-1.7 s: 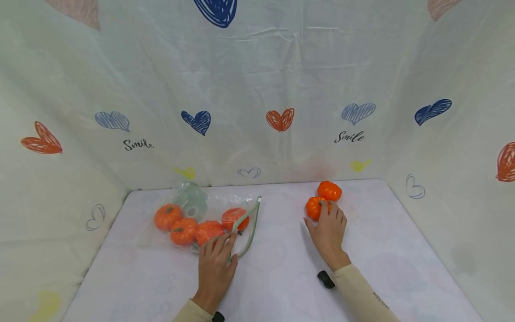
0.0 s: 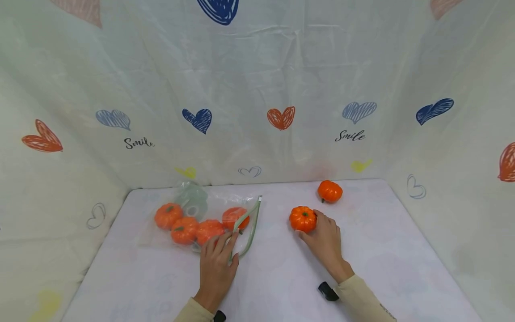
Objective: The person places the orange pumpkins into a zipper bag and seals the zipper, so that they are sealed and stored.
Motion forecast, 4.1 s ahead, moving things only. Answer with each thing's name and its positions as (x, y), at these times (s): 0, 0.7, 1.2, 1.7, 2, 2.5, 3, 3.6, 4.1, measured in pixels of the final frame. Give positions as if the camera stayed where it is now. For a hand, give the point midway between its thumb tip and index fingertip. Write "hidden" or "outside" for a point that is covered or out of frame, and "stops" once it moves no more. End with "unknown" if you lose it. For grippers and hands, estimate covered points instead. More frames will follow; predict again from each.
small orange pumpkin: (303, 219) (285, 225) (271, 230) (259, 234) (253, 234) (248, 232) (242, 228) (238, 224) (239, 224)
right hand: (305, 224) (287, 231) (272, 236) (259, 238) (252, 239) (247, 235) (242, 231) (238, 227) (249, 228)

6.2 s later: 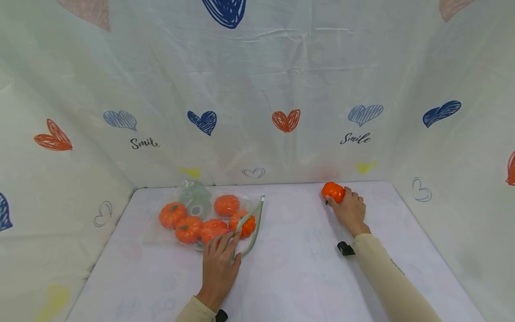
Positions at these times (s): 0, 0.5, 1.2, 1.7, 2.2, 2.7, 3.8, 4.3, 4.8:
small orange pumpkin: (333, 192) (329, 195) (295, 216) (268, 238) (254, 244) (250, 233) (239, 223) (238, 220) (238, 219)
right hand: (337, 195) (333, 198) (296, 220) (269, 242) (253, 247) (249, 236) (240, 227) stops

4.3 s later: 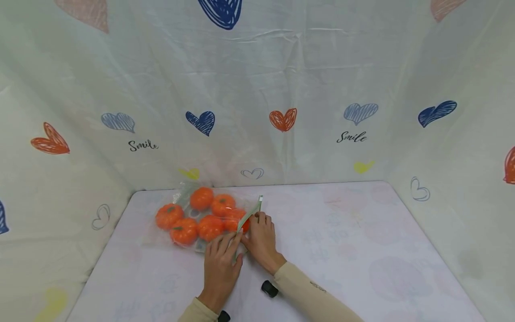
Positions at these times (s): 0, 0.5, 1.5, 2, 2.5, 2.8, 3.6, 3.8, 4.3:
left hand: (238, 247) (240, 247) (237, 205) (250, 193) (258, 194) (257, 197) stops
right hand: (240, 228) (242, 228) (262, 212) (266, 206) (265, 204) (264, 202) (260, 201) stops

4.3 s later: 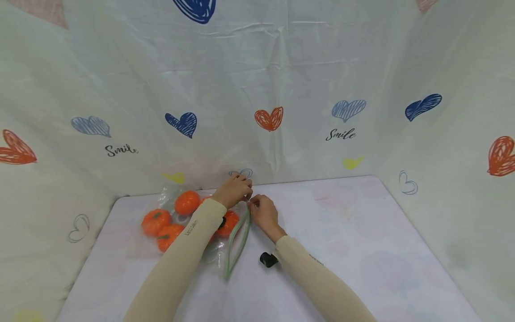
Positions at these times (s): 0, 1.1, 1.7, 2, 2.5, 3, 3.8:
left hand: (244, 202) (243, 195) (237, 190) (235, 189) (234, 187) (232, 185) (230, 183)
right hand: (247, 205) (246, 212) (243, 228) (242, 234) (241, 244) (240, 253) (241, 271)

